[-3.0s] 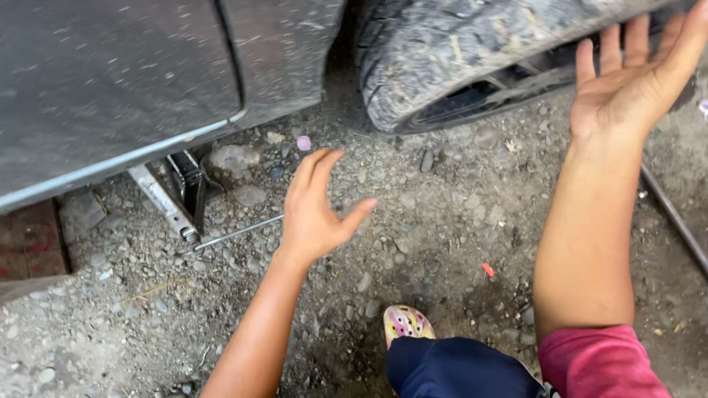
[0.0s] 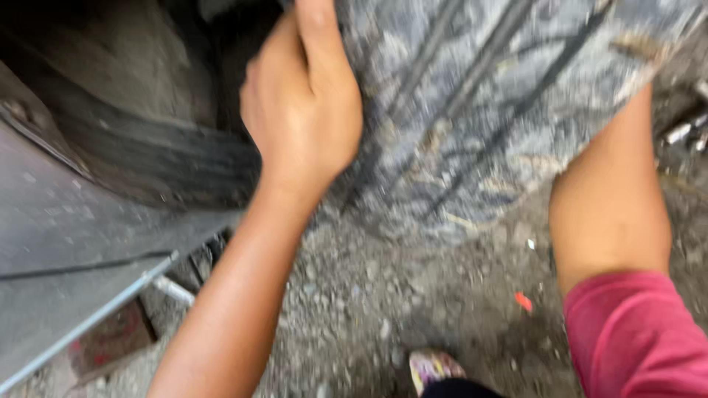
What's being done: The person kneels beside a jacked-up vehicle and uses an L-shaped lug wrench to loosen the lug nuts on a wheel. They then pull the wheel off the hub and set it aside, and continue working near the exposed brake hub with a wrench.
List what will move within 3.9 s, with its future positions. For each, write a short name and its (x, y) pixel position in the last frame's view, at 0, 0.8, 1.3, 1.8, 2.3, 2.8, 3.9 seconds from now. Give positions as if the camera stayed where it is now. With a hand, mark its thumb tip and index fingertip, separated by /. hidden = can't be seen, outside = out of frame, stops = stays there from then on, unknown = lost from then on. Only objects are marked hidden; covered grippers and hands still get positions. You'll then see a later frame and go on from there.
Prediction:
car wheel with tire and alloy rim: (498, 99) (466, 87) (517, 85) (444, 42) (422, 36) (439, 36) (643, 261)
left hand: outside/(323, 28) (294, 56)/(268, 10) (496, 397)/(466, 348) (402, 177)/(397, 172) (388, 140)/(369, 116) (397, 150)/(372, 120) (588, 333)/(580, 288)
right hand: (644, 13)/outside (575, 13)/outside (584, 47)/(579, 7) outside outside outside outside

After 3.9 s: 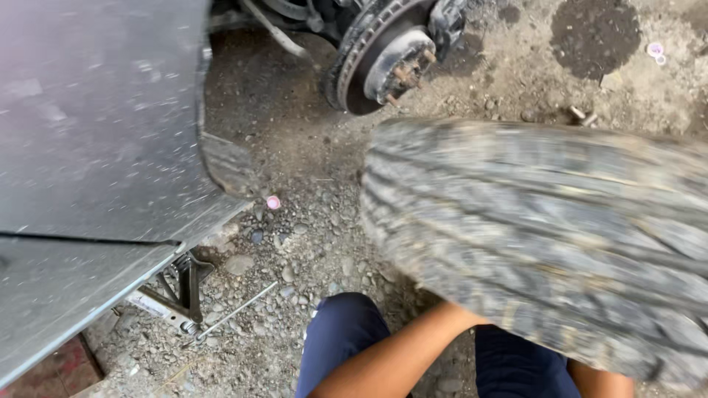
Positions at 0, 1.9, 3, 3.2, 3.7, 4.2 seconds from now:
car wheel with tire and alloy rim: (553, 238) outside outside outside outside outside
left hand: (525, 293)/(515, 264) outside outside outside (640, 158)/(663, 170) (551, 179)/(567, 190)
right hand: (656, 333)/(622, 294) outside outside outside outside outside

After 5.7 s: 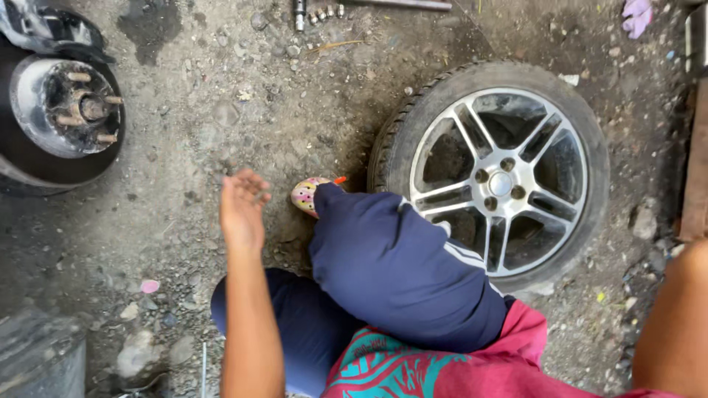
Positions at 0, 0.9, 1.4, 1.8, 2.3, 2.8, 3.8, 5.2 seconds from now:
car wheel with tire and alloy rim: (494, 179) (471, 55) stops
left hand: (224, 182)/(249, 175) (270, 238)/(279, 242) (211, 215)/(209, 215) (229, 162)/(205, 139) (225, 200)/(190, 192) (195, 185)/(151, 159) (196, 190)/(160, 183) (214, 136)/(184, 132)
right hand: (685, 214)/(701, 212) (439, 107)/(450, 102) (425, 112)/(431, 95) (426, 108)/(430, 93) (428, 107)/(435, 92) (217, 37)/(213, 29) (203, 194)/(187, 192) (181, 131)/(181, 131)

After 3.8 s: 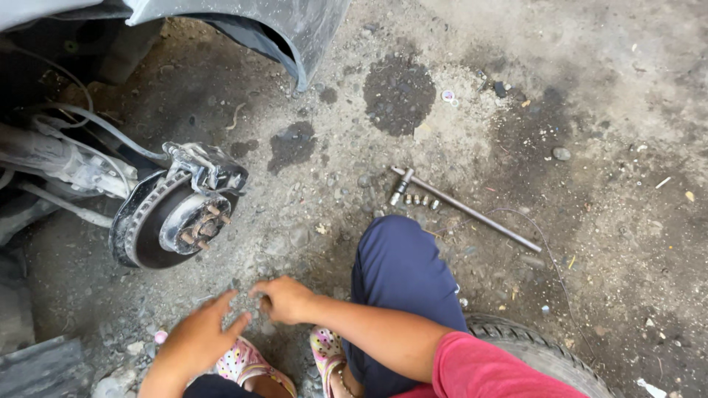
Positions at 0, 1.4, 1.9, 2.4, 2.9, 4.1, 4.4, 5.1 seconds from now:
left hand: (249, 316)/(233, 289) (287, 286)/(271, 263) (280, 282)/(267, 260) (278, 288)/(261, 264) (276, 291)/(261, 267) stops
right hand: (257, 306)/(247, 295) (271, 254)/(272, 253) (272, 254)/(280, 251) (268, 263)/(268, 259) (270, 258)/(272, 261) (267, 255)/(269, 258) stops

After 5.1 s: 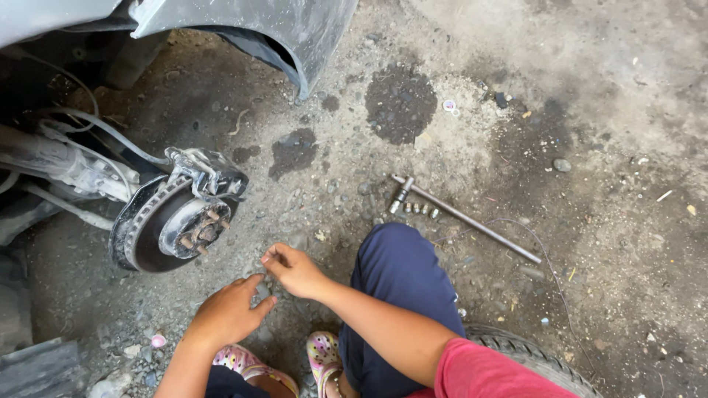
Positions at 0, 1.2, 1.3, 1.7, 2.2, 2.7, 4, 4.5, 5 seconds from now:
left hand: (274, 300)/(258, 276) (279, 303)/(265, 276) (278, 303)/(265, 275) (279, 303)/(266, 275) (281, 302)/(267, 276) (277, 303)/(265, 275) (271, 327)/(261, 300) (259, 291)/(244, 289) (231, 353)/(212, 357)
right hand: (264, 260)/(266, 262) (442, 229)/(436, 232) (441, 223)/(435, 227) (442, 229)/(436, 234) (438, 231)/(431, 234) (438, 231)/(430, 235) (418, 156)/(416, 158) (442, 123)/(443, 120) unknown

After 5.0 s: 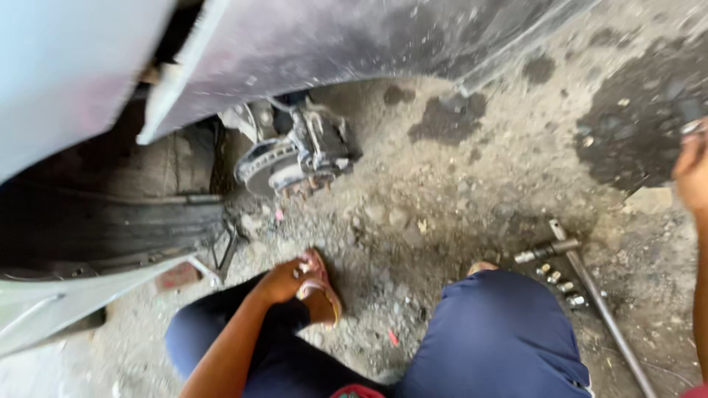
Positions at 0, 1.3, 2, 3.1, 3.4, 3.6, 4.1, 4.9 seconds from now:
left hand: (316, 273)/(307, 263) (282, 285)/(278, 280) (303, 175)/(300, 154) (373, 67)/(367, 63) (377, 62)/(368, 63) (371, 62)/(361, 64) (376, 59)/(365, 68) (390, 76)/(369, 90)

